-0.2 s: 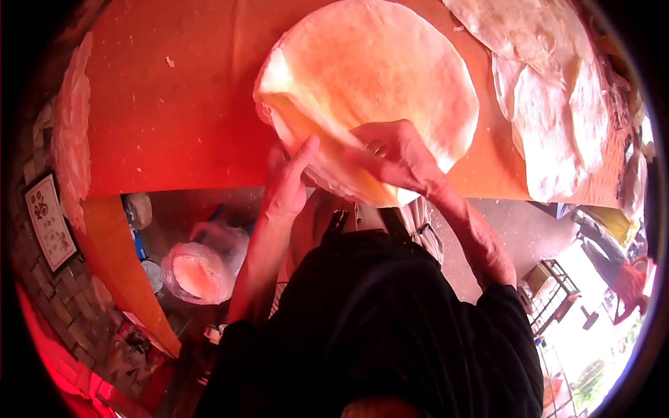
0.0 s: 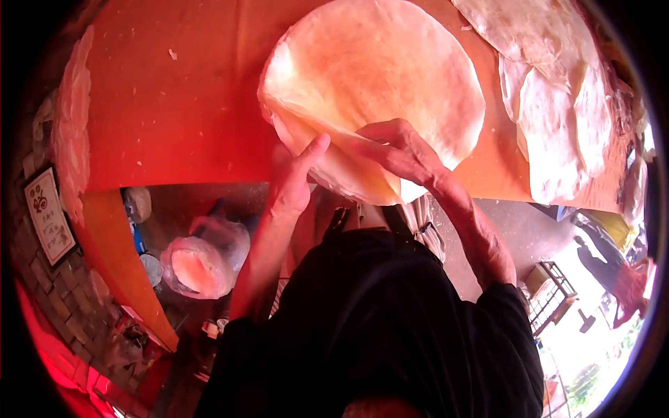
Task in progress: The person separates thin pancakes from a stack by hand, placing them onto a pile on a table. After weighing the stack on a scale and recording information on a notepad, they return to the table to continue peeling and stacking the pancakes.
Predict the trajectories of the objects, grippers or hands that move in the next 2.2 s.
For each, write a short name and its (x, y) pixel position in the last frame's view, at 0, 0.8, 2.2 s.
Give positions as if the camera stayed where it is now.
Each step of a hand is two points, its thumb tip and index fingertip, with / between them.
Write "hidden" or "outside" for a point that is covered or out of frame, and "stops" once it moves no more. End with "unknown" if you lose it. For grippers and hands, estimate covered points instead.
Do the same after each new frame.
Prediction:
thin round pancake: (373, 94) (399, 100) outside
left hand: (321, 136)/(315, 115) (291, 160)/(293, 141) (288, 149)/(285, 128)
right hand: (357, 143)/(356, 146) (457, 99)/(454, 99) (341, 137)/(335, 101)

